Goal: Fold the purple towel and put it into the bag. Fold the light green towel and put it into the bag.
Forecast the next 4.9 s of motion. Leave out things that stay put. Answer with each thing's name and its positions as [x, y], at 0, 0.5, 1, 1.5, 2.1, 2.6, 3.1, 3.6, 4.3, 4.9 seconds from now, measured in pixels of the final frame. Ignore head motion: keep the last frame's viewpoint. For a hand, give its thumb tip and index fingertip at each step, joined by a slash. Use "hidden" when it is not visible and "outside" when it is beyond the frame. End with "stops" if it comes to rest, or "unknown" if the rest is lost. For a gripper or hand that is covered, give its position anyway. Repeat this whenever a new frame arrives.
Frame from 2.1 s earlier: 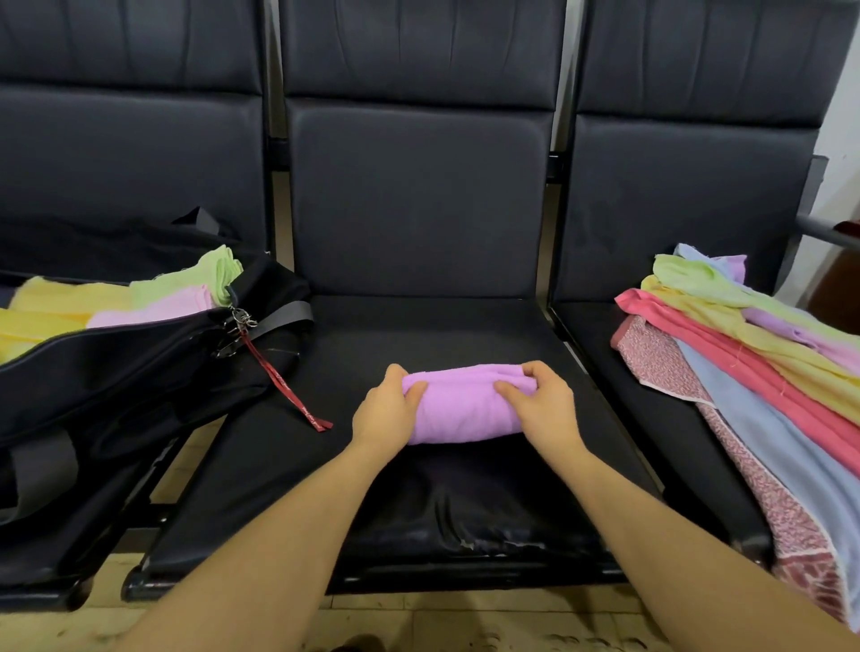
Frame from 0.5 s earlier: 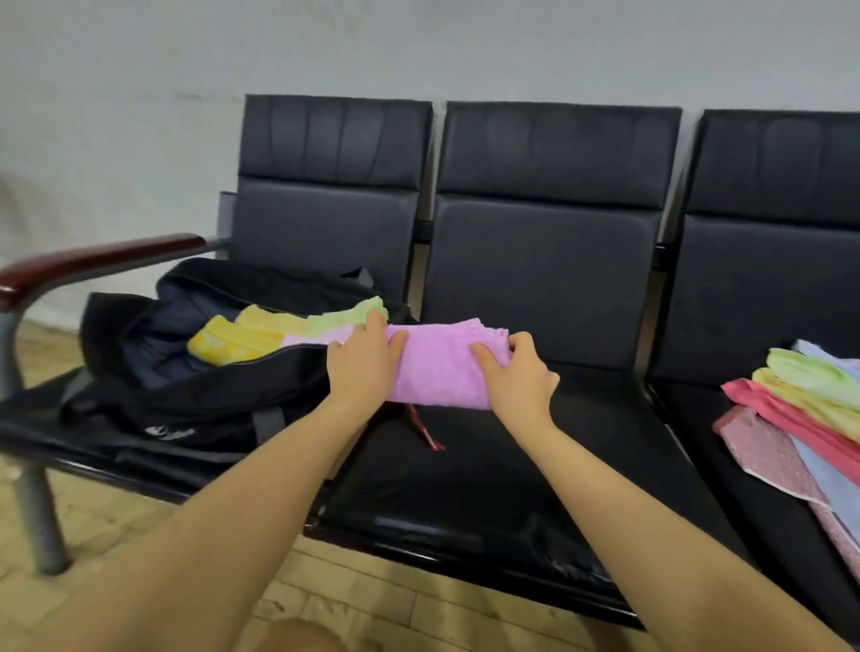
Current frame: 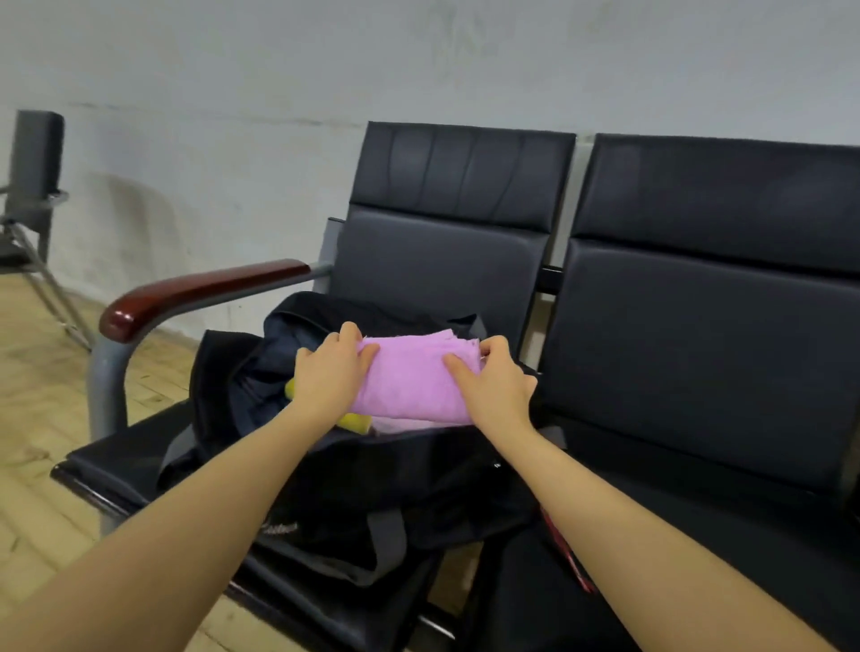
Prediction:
purple towel: [414, 379] [318, 402] [313, 441] [323, 424] stops
left hand: [369, 339]/[353, 341] [295, 370]/[278, 373] [314, 420]/[319, 400] [322, 399]/[323, 378] [620, 437]/[620, 408] outside outside outside outside outside
right hand: [452, 350]/[474, 353] [346, 387]/[370, 381] [332, 427]/[346, 402] [346, 415]/[355, 393] [694, 473]/[693, 440] outside outside outside outside outside

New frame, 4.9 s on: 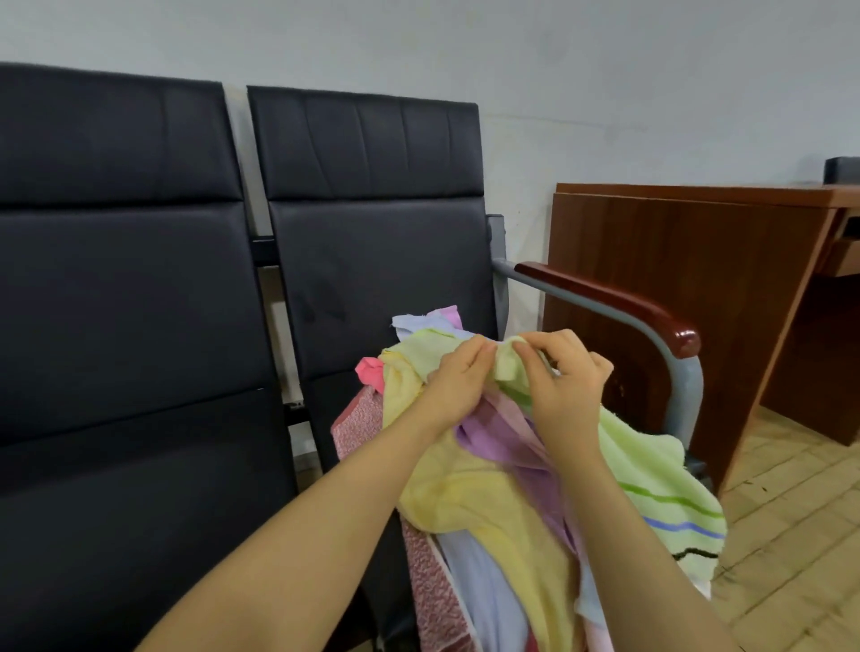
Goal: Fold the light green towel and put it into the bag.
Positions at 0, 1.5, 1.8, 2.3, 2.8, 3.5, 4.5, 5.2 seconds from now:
light green striped towel: [611, 437] [138, 572] [115, 550] [85, 580] outside outside outside outside
left hand: [496, 340]/[511, 364] outside/[57, 590] [32, 596]/[43, 564] outside outside outside outside outside
right hand: [524, 341]/[515, 344] [165, 567]/[193, 524] [136, 547]/[164, 515] [135, 514]/[133, 528] outside outside outside outside

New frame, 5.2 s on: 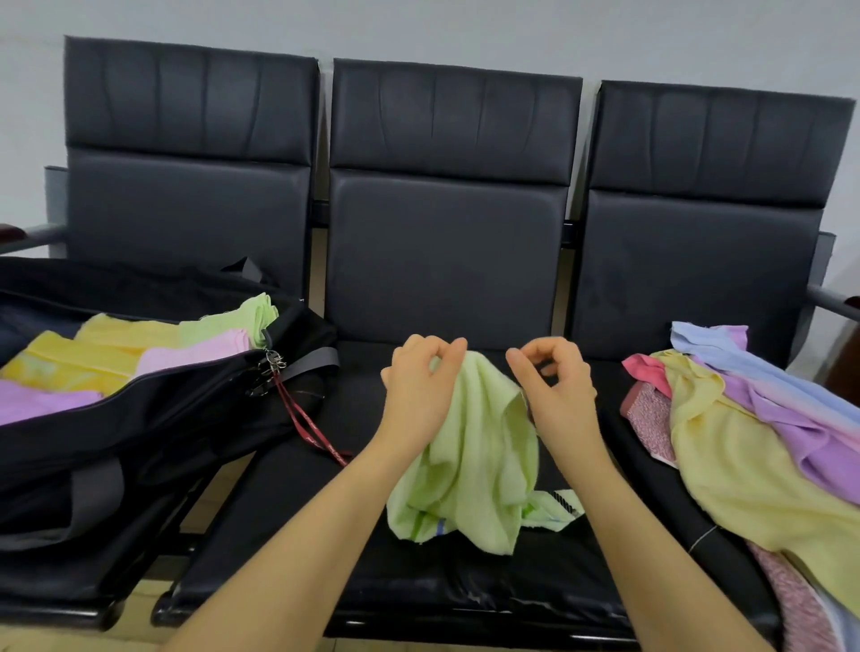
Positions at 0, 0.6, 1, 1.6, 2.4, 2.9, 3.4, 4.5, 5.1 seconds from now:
light green striped towel: [470, 454] [438, 451] [432, 475] [412, 459] [440, 445] [461, 345] [465, 388] stops
left hand: [460, 338]/[452, 376] [413, 339]/[414, 358] [386, 384]/[402, 359] [384, 400]/[385, 408] [372, 318]/[367, 285] [333, 167]/[342, 152] [326, 195]/[324, 173] [285, 201]/[277, 174] [279, 199]/[274, 219]
right hand: [507, 354]/[515, 360] [457, 381]/[453, 392] [474, 387]/[464, 375] [435, 374]/[433, 390] [504, 359]/[500, 334] [617, 197]/[644, 144] [659, 209]/[646, 196] [669, 218]/[675, 191] [697, 232]/[675, 232]

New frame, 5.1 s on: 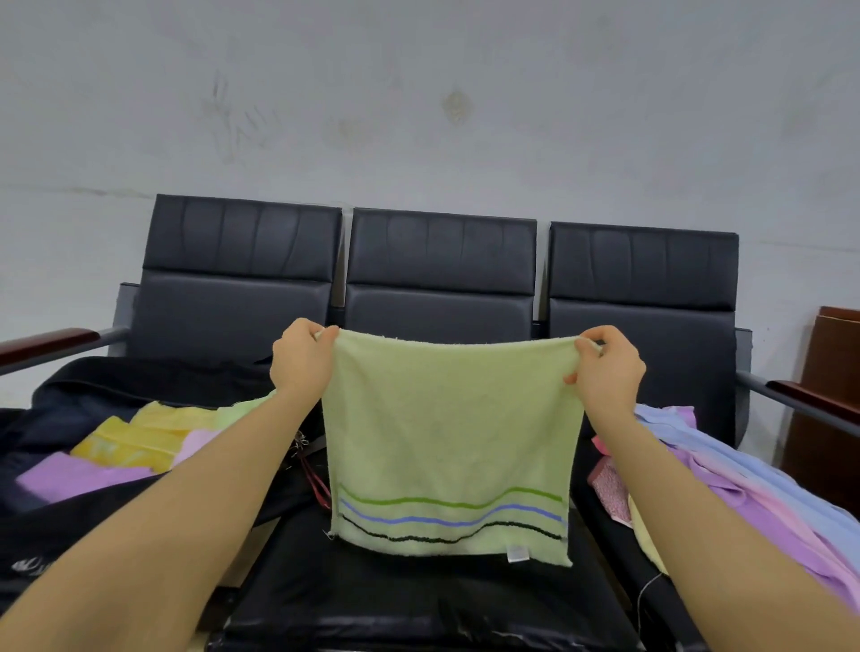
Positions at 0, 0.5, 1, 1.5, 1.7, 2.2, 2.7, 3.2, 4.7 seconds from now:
light green striped towel: [451, 446] [459, 459] [465, 408] [461, 445] [460, 507] [453, 506] [455, 512] [461, 541] [476, 535]
left hand: [328, 325]/[323, 336] [335, 312]/[330, 333] [367, 322]/[370, 334] [358, 402]/[360, 414] [358, 449]/[355, 460] [365, 460]/[359, 464] [420, 493]/[414, 477] [404, 522]/[388, 500] [502, 488]/[486, 471]
right hand: [591, 345]/[578, 344] [602, 346]/[599, 343] [569, 342]/[567, 346] [573, 410]/[573, 412] [563, 456]/[562, 459] [532, 442]/[532, 445] [482, 499]/[482, 477] [501, 539]/[498, 516] [514, 504]/[508, 507]

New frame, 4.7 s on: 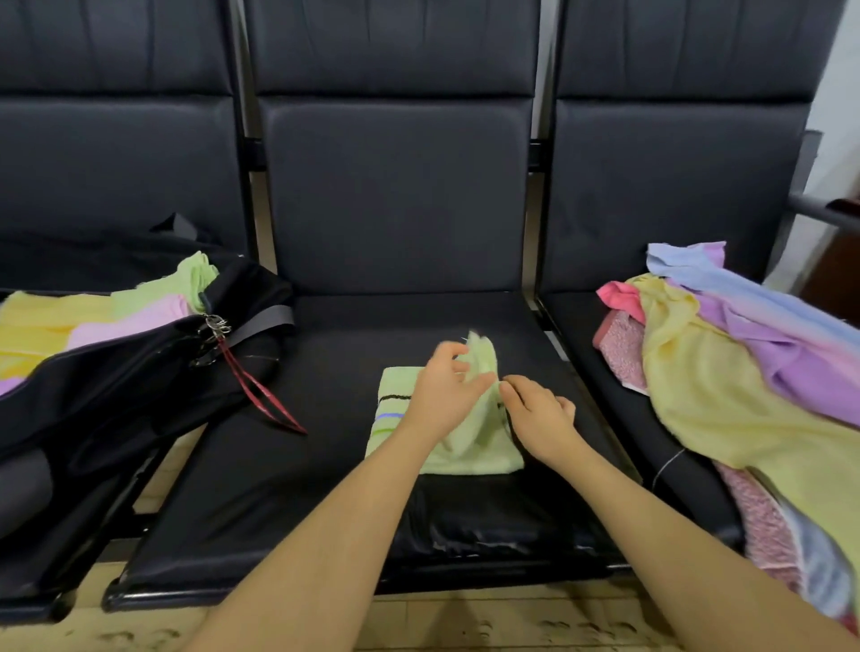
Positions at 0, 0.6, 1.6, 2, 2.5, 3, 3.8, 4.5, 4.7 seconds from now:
light green striped towel: [457, 423] [420, 406] [414, 410] [419, 410] [421, 412] [418, 404] [398, 411] outside outside
left hand: [488, 369]/[468, 347] [398, 407]/[386, 379] [408, 442]/[383, 443] [389, 434]/[372, 433] [372, 383]/[368, 381] [368, 362]/[351, 375] [355, 376]/[342, 357] [45, 268]/[35, 262] outside
right hand: [505, 384]/[496, 386] [440, 420]/[445, 386] [455, 424]/[458, 421] [469, 405]/[477, 415] [464, 413]/[471, 406] [458, 386]/[479, 376] [440, 393]/[454, 389] [197, 272]/[224, 273] [83, 248]/[115, 248]

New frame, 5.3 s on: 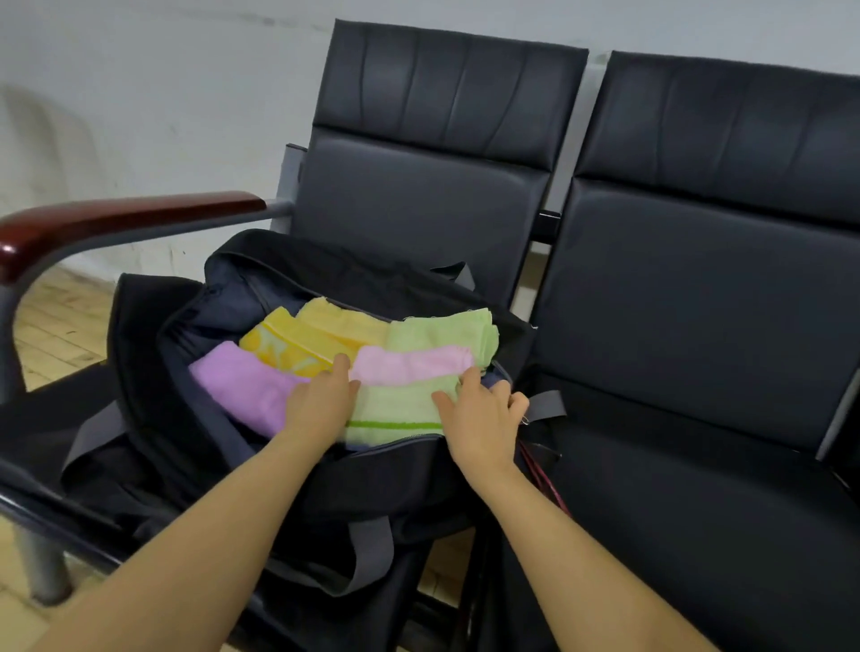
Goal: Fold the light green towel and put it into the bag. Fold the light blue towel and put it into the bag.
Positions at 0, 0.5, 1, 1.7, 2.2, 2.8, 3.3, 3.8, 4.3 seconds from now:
light green striped towel: [396, 410] [403, 413] [416, 426] stops
left hand: [354, 378]/[341, 366] [375, 389]/[374, 368] [391, 368]/[392, 348] outside outside outside outside outside outside/[849, 581]
right hand: [443, 387]/[466, 381] [431, 397]/[440, 369] [453, 389]/[464, 373] outside outside outside outside outside outside

